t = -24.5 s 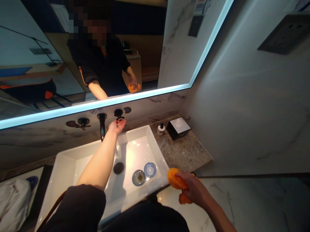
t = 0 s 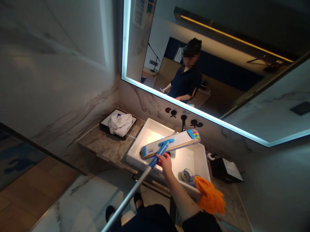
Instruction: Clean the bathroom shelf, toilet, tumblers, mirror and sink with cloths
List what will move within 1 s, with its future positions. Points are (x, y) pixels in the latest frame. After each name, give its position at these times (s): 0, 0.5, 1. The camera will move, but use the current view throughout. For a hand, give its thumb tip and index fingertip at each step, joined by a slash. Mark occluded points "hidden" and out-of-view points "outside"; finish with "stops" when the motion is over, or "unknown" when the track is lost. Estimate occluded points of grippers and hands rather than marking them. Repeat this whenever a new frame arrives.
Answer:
flat mop with blue fittings and metal pole: (156, 159) (143, 155) (142, 154)
right hand: (156, 154)/(162, 153) (147, 146)/(153, 144) (145, 146)/(151, 141)

